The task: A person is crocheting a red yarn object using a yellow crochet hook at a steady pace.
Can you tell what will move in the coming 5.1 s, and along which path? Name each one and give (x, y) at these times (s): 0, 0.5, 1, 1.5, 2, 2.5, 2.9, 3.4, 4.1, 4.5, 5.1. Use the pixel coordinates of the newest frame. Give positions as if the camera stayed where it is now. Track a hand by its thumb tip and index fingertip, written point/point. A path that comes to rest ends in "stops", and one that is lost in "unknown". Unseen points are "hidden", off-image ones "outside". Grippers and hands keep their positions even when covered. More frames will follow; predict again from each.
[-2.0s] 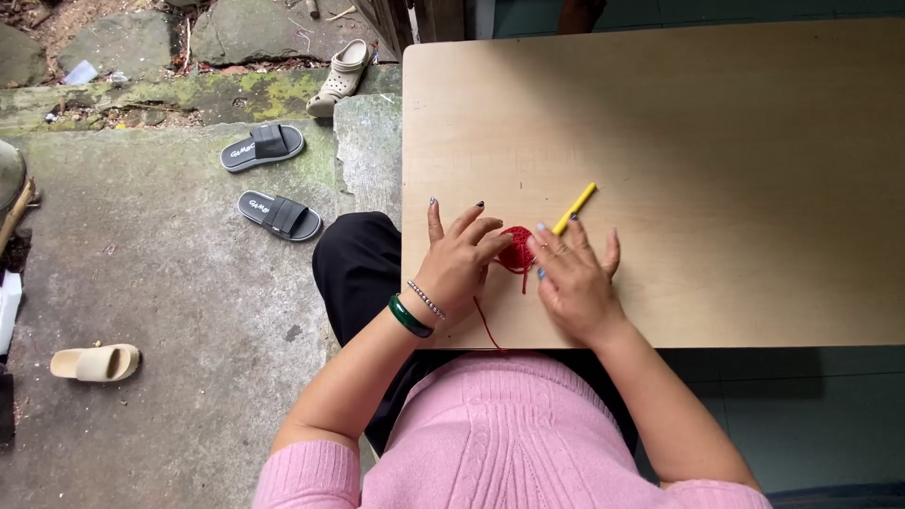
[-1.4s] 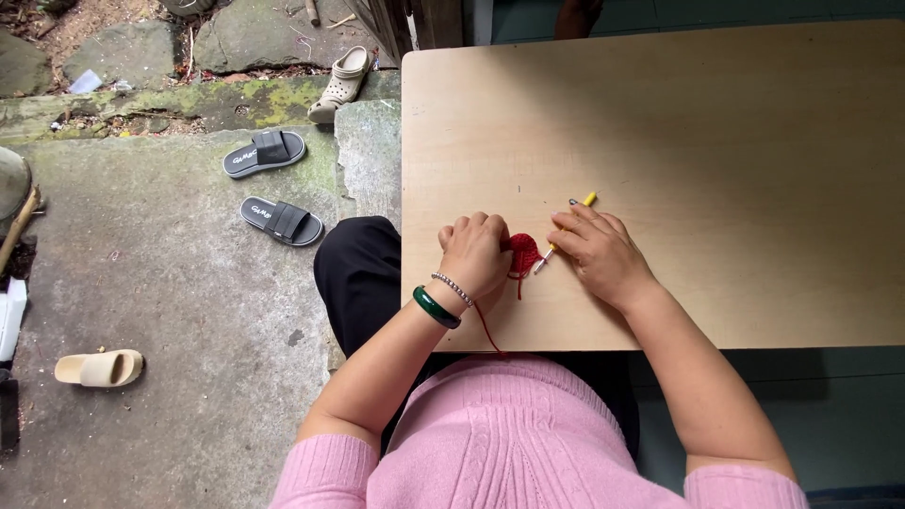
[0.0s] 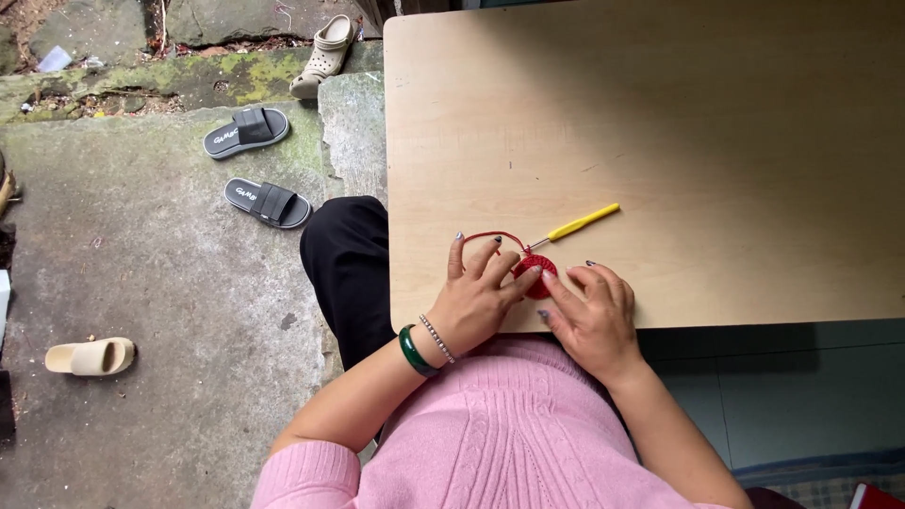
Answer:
red crocheted circle with trailing yarn: (534, 276) (522, 274) (522, 274) (522, 274) (522, 274) (522, 274) (522, 274) (522, 274) (527, 240) (529, 233) (506, 198)
yellow crochet hook: (578, 225) (578, 225) (578, 225) (578, 225) (578, 225) (578, 225) (578, 225) (567, 223) (571, 218) (595, 210) (598, 189)
left hand: (519, 298)/(528, 274) (508, 290)/(516, 264) (516, 328)/(516, 292) (436, 271)/(413, 228) (377, 312)/(349, 285) (382, 306)/(357, 279) (409, 256)/(410, 239) (493, 233)/(494, 226) (534, 209)/(538, 194) (521, 205)/(514, 163) (408, 214)/(484, 214)
right hand: (549, 307)/(548, 276) (541, 326)/(546, 283) (533, 338)/(530, 296) (591, 310)/(621, 253) (699, 323)/(719, 284) (701, 324)/(721, 284) (664, 262)/(678, 234) (580, 232)/(582, 223) (593, 230)/(591, 203) (572, 206)/(565, 179) (563, 178)/(555, 154)

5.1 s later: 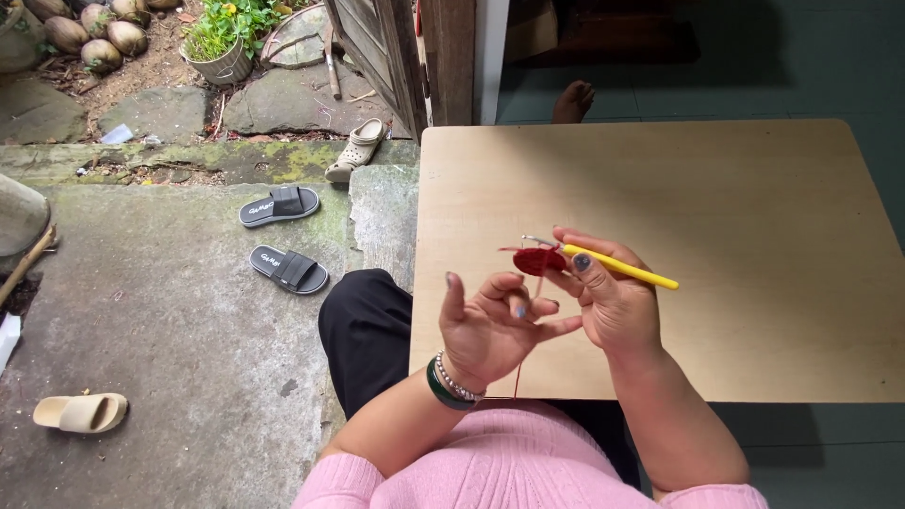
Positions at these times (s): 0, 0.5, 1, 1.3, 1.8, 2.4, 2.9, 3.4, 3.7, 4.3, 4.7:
red crocheted circle with trailing yarn: (539, 262) (519, 257) (554, 259) (547, 277) (562, 266) (586, 251) (576, 246) (557, 254) (555, 259) (582, 235) (563, 236)
yellow crochet hook: (607, 263) (576, 296) (608, 274) (602, 288) (617, 283) (646, 274) (642, 270) (620, 270) (617, 283) (632, 257) (617, 259)
left hand: (448, 275)/(515, 277) (442, 279)/(499, 237) (489, 405)/(579, 349) (459, 332)/(582, 331) (480, 349)/(552, 265) (430, 306)/(541, 267) (422, 311)/(529, 256) (501, 399)/(589, 339) (485, 350)/(584, 307) (492, 357)/(573, 322) (454, 320)/(551, 297)
right hand: (577, 255)/(570, 236) (538, 290)/(534, 262) (579, 260)/(576, 239) (572, 276)/(570, 253) (585, 270)/(584, 246) (621, 258)/(622, 234) (613, 253)/(615, 228) (593, 255)/(589, 234) (585, 265)/(587, 248) (599, 239)/(598, 218) (584, 242)/(579, 222)

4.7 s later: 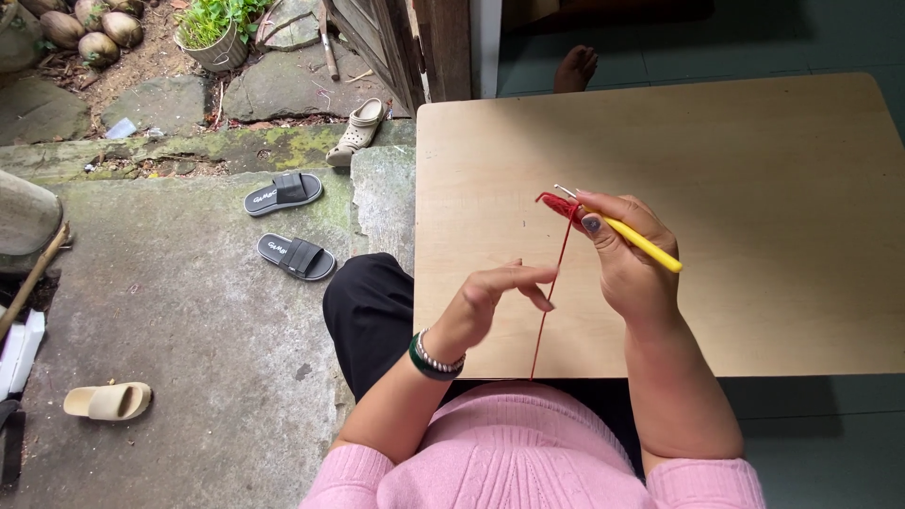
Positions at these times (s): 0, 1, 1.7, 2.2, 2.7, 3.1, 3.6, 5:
red crocheted circle with trailing yarn: (561, 208) (561, 207) (521, 231) (545, 224) (554, 216) (556, 217) (570, 210) (611, 255)
yellow crochet hook: (624, 230) (629, 230) (593, 250) (617, 245) (626, 241) (625, 247) (629, 249) (688, 283)
left hand: (454, 301)/(556, 273) (489, 310)/(562, 244) (521, 283)/(583, 270) (495, 219)/(555, 242) (480, 234)/(554, 206) (533, 295)/(529, 190) (486, 215)/(525, 177) (611, 270)/(610, 186)
right hand: (588, 214)/(582, 193) (594, 215)/(590, 191) (553, 240)/(544, 222) (580, 233)/(572, 214) (597, 224)/(589, 205) (590, 232)/(584, 208) (598, 232)/(594, 206) (670, 270)/(664, 246)

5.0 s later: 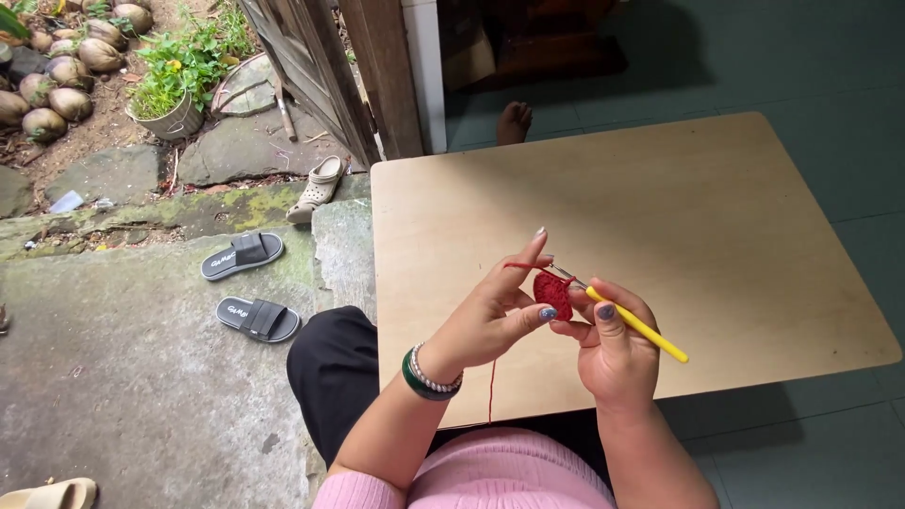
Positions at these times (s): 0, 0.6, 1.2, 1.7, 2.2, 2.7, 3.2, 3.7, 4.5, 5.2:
red crocheted circle with trailing yarn: (553, 296) (607, 266) (536, 300) (523, 285) (497, 255) (510, 293) (491, 295) (517, 339) (518, 325) (525, 329)
yellow crochet hook: (625, 315) (670, 303) (588, 296) (575, 300) (533, 251) (550, 308) (525, 300) (556, 345) (566, 327) (561, 333)
left hand: (552, 311)/(541, 234) (606, 287)/(588, 197) (527, 291)/(514, 230) (510, 277)/(494, 222) (481, 254)/(452, 217) (495, 284)/(483, 239) (474, 289)/(449, 242) (506, 332)/(478, 259) (510, 335)/(485, 262) (508, 326)/(478, 257)
right hand: (608, 305)/(600, 283) (649, 288)/(648, 258) (568, 292)/(561, 271) (561, 294)/(552, 278) (483, 330)/(477, 312) (530, 301)/(530, 310) (501, 339)/(514, 277) (543, 359)/(535, 329) (558, 328)/(558, 313) (555, 338)/(556, 325)

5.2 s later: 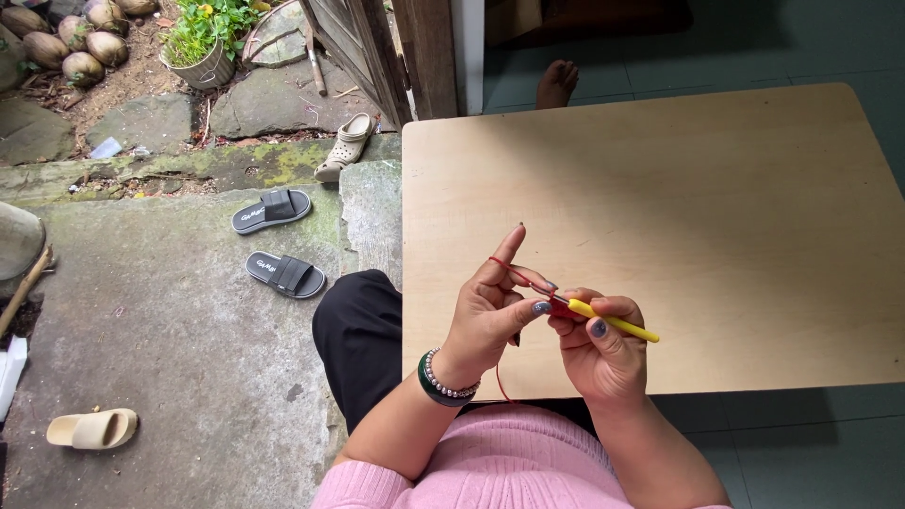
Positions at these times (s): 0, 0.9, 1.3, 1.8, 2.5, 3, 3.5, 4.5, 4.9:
red crocheted circle with trailing yarn: (563, 308) (561, 297) (538, 299) (550, 300) (549, 304) (539, 328) (539, 331) (541, 304) (530, 314)
yellow crochet hook: (601, 315) (614, 299) (603, 311) (601, 317) (603, 311) (616, 305) (625, 301) (567, 368) (590, 374)
left hand: (546, 305)/(519, 229) (541, 305)/(523, 236) (534, 309)/(519, 230) (535, 309)/(531, 242) (533, 306)/(541, 258) (534, 319)/(555, 280) (530, 320)/(553, 293) (537, 308)/(546, 299) (518, 317)/(547, 275)
right hand: (593, 320)/(597, 306) (601, 295)/(606, 289) (582, 304)/(587, 295) (582, 307)/(579, 290) (596, 306)/(588, 296) (603, 311)/(589, 308) (609, 307)/(593, 304) (549, 331)/(547, 327) (560, 351)/(554, 345)

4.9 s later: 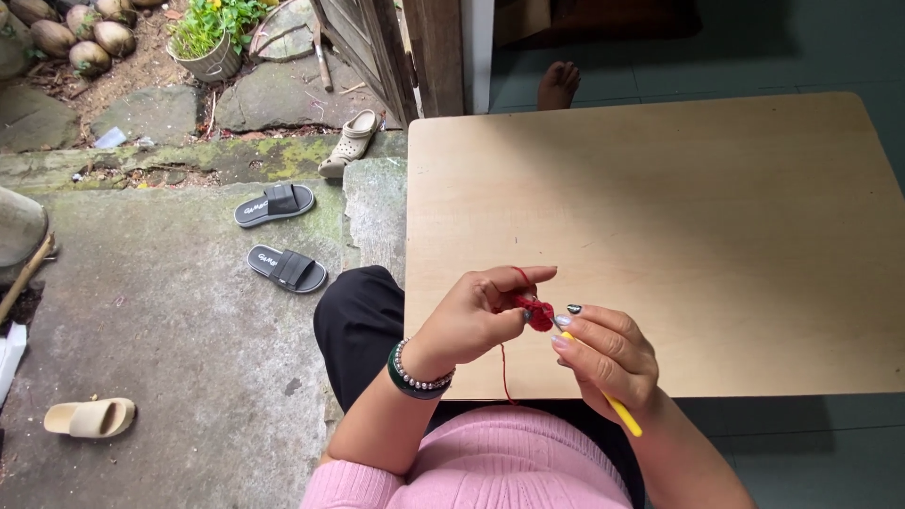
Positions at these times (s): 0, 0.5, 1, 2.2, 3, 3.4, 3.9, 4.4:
red crocheted circle with trailing yarn: (534, 312) (530, 309) (546, 305) (537, 297) (538, 290) (534, 297) (544, 315) (536, 323)
yellow crochet hook: (594, 373) (634, 369) (628, 321) (606, 305) (603, 312) (597, 316) (603, 320) (615, 329)
left hand: (522, 314)/(553, 274) (518, 314)/(558, 290) (550, 314)/(565, 285) (551, 309)/(551, 262) (546, 298)/(535, 247) (546, 310)/(538, 256) (547, 319)/(539, 250) (541, 329)/(540, 260)
right hand: (564, 349)/(559, 343) (601, 362)/(587, 347) (616, 318)/(596, 313) (599, 295)/(582, 286) (598, 303)/(584, 287) (587, 308)/(569, 295) (593, 316)/(574, 306) (605, 328)/(585, 320)

